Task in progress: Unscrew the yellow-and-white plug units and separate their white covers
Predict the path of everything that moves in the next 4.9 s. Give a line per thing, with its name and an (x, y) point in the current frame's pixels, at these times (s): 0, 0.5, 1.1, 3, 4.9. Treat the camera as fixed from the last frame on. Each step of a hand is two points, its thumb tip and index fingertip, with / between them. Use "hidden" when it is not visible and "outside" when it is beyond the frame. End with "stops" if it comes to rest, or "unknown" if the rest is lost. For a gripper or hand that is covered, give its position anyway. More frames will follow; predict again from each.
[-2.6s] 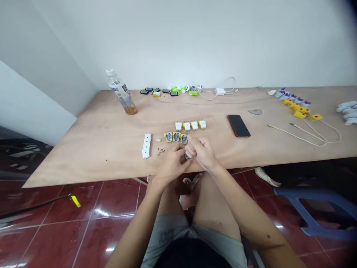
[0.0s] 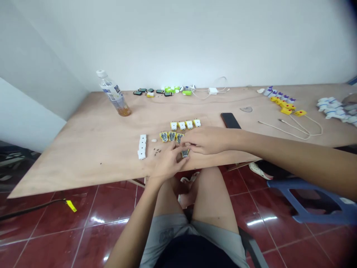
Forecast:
left hand: (186, 157)/(190, 150) (187, 157)/(190, 149) (187, 157)/(189, 149) (186, 157)/(185, 156) (187, 158)/(186, 158)
right hand: (186, 147)/(189, 151) (191, 147)/(190, 151) (190, 148)/(191, 152) (188, 146)/(188, 150) (186, 150)/(181, 152)

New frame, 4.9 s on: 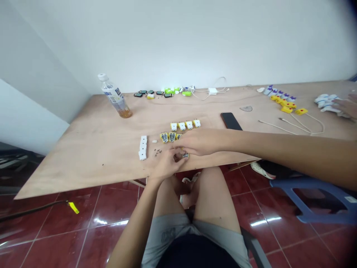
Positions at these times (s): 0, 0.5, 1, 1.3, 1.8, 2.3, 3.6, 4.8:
small red-handled screwdriver: hidden hidden hidden (197, 135) (198, 155) (175, 157) (167, 156) (166, 153)
left hand: (187, 158)/(186, 158) (187, 157)/(186, 158) (187, 158)/(186, 157) (186, 156)/(188, 155) (185, 154)/(187, 156) (162, 154)/(163, 157) (157, 153)/(157, 154) (159, 153)/(160, 153)

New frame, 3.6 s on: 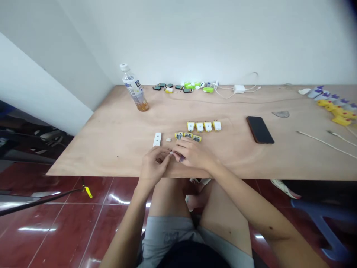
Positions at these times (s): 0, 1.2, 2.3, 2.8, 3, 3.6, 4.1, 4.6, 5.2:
small red-handled screwdriver: (180, 158) (179, 154) (179, 155) (180, 154) (180, 154) (180, 154) (182, 153) (216, 165) (211, 160)
yellow plug unit: hidden hidden hidden hidden hidden hidden hidden (201, 159) (206, 152)
left hand: (170, 154)/(170, 153) (172, 154)/(173, 153) (170, 152)/(171, 153) (173, 154)/(173, 157) (173, 154)/(172, 154) (174, 154)/(173, 156) (168, 146)/(167, 147) (177, 151)/(181, 153) (175, 152)/(182, 150)
right hand: (175, 153)/(174, 156) (176, 152)/(170, 150) (175, 152)/(174, 151) (175, 150)/(174, 152) (175, 149)/(175, 153) (175, 151)/(173, 150) (175, 150)/(171, 152) (205, 160)/(202, 157) (205, 156)/(202, 148)

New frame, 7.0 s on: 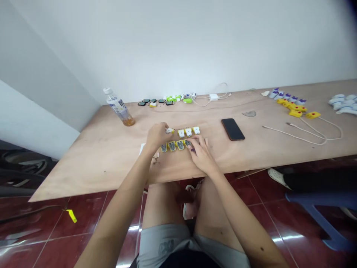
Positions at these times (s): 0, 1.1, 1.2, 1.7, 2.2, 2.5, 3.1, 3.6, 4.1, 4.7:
small red-handled screwdriver: (192, 150) (188, 165) (189, 165) (189, 165) (198, 154) (190, 153) (185, 152) (192, 154) (189, 153) (185, 153)
yellow plug unit: (170, 131) (174, 169) (175, 169) (176, 169) (184, 166) (183, 165) (186, 165) stops
white plug cover: (169, 130) (174, 169) (174, 169) (175, 168) (183, 164) (182, 165) (185, 164) stops
left hand: (172, 133)/(169, 130) (159, 151)/(160, 152) (157, 149)/(157, 151) (179, 172)/(181, 166) (185, 167)/(187, 162) (183, 167)/(185, 161) (185, 166)/(188, 163) (187, 165)/(191, 159) stops
right hand: (191, 147)/(186, 141) (179, 165)/(177, 162) (179, 164)/(177, 162) (181, 163)/(180, 166) (208, 141)/(202, 159) (197, 140)/(194, 158) (179, 138)/(191, 152) (190, 156)/(195, 158) unknown

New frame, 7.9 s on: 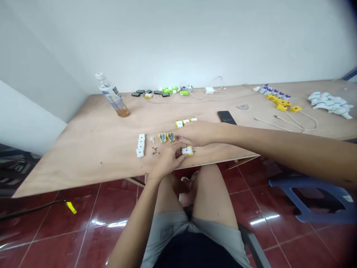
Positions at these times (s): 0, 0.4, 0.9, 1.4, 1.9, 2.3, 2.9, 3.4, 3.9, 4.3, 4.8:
small red-handled screwdriver: (185, 140) (184, 140) (184, 140) (184, 140) (185, 139) (186, 137) (185, 138) (191, 133) (192, 150) (193, 151) (196, 152)
white plug cover: (187, 150) (187, 150) (187, 150) (187, 151) (186, 150) (187, 150) (187, 150) (183, 152) (182, 150) (145, 157) (141, 158)
left hand: (185, 154)/(188, 149) (185, 154)/(187, 150) (185, 154)/(187, 149) (185, 154)/(188, 148) (186, 154)/(189, 147) (186, 154)/(188, 146) (185, 154)/(188, 147) (182, 156)/(186, 149) (182, 154)/(183, 150) (149, 160)/(144, 157) (147, 158)/(137, 157)
right hand: (181, 143)/(183, 144) (180, 143)/(182, 145) (182, 144)/(182, 145) (184, 144)/(185, 147) (183, 145)/(183, 145) (183, 142)/(180, 141) (183, 144)/(181, 144) (186, 136)/(185, 139) (186, 156)/(184, 151) (186, 157)/(185, 148) (194, 152)/(184, 147)

